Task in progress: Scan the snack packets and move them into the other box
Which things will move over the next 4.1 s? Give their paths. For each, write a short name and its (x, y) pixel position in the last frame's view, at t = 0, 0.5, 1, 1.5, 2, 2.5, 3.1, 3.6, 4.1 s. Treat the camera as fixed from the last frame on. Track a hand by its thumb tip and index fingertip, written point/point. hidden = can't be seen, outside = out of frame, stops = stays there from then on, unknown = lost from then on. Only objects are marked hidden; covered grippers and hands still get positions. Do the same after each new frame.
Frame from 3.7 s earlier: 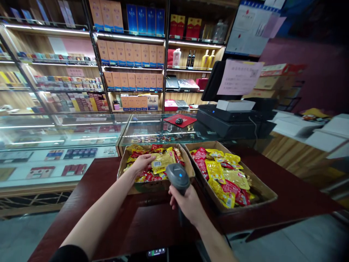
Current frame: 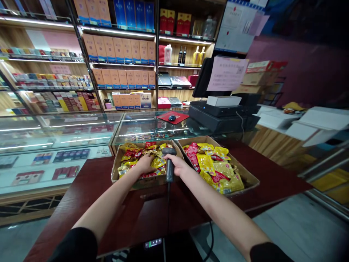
gray handheld barcode scanner: (170, 160) (169, 157) (169, 155) (171, 161) (164, 178) (164, 174) (165, 173) (193, 153) (248, 157)
bright yellow snack packet: hidden (157, 161) (157, 153) (152, 150) (152, 150) (153, 146) (155, 145) (173, 149) (221, 156)
left hand: (156, 169)/(155, 159) (151, 163)/(161, 151) (159, 154)/(158, 152) (153, 151)/(151, 148) (153, 151)/(151, 148) (154, 146)/(153, 144) (156, 147)/(154, 144) (174, 149)/(173, 146) (224, 152)/(217, 149)
right hand: (164, 158)/(167, 159) (160, 158)/(162, 155) (159, 155)/(164, 153) (162, 163)/(164, 162) (154, 182)/(160, 185) (153, 176)/(159, 181) (155, 177)/(160, 180) (185, 148)/(185, 145) (239, 152)/(239, 150)

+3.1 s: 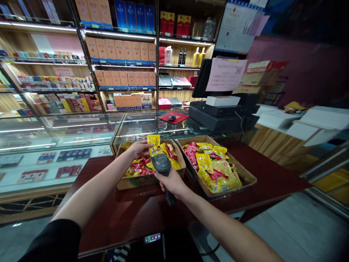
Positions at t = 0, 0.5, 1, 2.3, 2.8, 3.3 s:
gray handheld barcode scanner: (164, 170) (191, 151) (245, 155) (164, 146) hidden hidden
bright yellow snack packet: (154, 144) (172, 147) (218, 154) hidden hidden hidden
left hand: (155, 145)/(153, 143) (173, 147)/(172, 145) (221, 150)/(215, 148) (148, 145)/(147, 145) (147, 146)/(144, 146) (154, 150)/(149, 145)
right hand: (154, 173)/(159, 177) (184, 147)/(183, 144) (236, 150)/(236, 148) (158, 143)/(159, 143) unknown

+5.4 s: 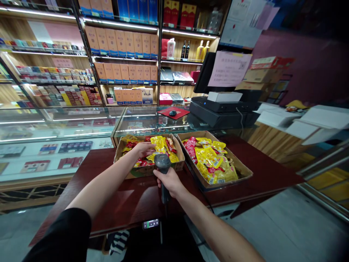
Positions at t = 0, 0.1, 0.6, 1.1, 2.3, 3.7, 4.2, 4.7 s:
gray handheld barcode scanner: (163, 169) (163, 168) (174, 147) (217, 143) (170, 145) (168, 146) (172, 147) (167, 151)
bright yellow snack packet: hidden (159, 144) (161, 147) (202, 141) hidden hidden hidden hidden
right hand: (153, 171)/(157, 173) (154, 169)/(157, 170) (167, 142)/(168, 142) (209, 136)/(211, 137) (162, 140)/(164, 141) (158, 142)/(162, 142) (162, 141)/(166, 141) (157, 152)/(160, 152)

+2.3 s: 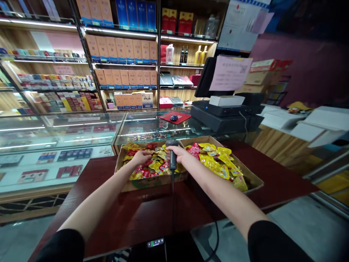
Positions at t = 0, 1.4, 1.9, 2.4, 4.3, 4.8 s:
gray handheld barcode scanner: (173, 154) (171, 154) (176, 156) (172, 162) (223, 145) (215, 145)
pale gold snack packet: hidden (155, 156) (156, 155) hidden (200, 143) hidden
right hand: (164, 148)/(167, 149) (161, 150)/(164, 150) (165, 150)/(169, 149) (161, 164)/(163, 163) (215, 140)/(216, 139) (209, 141)/(210, 139)

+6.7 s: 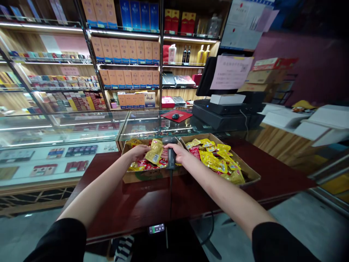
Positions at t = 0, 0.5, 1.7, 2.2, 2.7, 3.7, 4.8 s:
gray handheld barcode scanner: (171, 151) (174, 157) (165, 172) (167, 171) (179, 155) hidden (175, 151)
left hand: (153, 149)/(152, 149) (154, 149)/(154, 147) (154, 147)/(155, 145) (156, 146)/(158, 144) (156, 147)/(158, 145) (198, 138)/(199, 138) (168, 154)/(164, 155)
right hand: (165, 148)/(164, 146) (168, 153)/(166, 152) (157, 178)/(158, 178) (158, 177)/(161, 177) (172, 154)/(172, 151) unknown

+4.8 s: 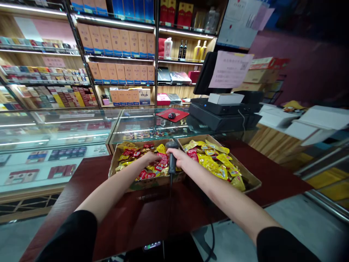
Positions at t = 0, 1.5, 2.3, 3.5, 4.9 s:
gray handheld barcode scanner: (172, 156) (159, 188) (171, 169) (217, 151) (163, 156)
red snack packet: (162, 161) (150, 154) (152, 155) (195, 151) hidden
left hand: (164, 159)/(160, 159) (154, 152)/(148, 151) (155, 153)/(151, 152) (192, 143)/(187, 143) (155, 158)/(151, 157)
right hand: (165, 152)/(169, 150) (149, 193)/(152, 195) (163, 171)/(163, 167) (211, 145)/(211, 143) (157, 157)/(158, 158)

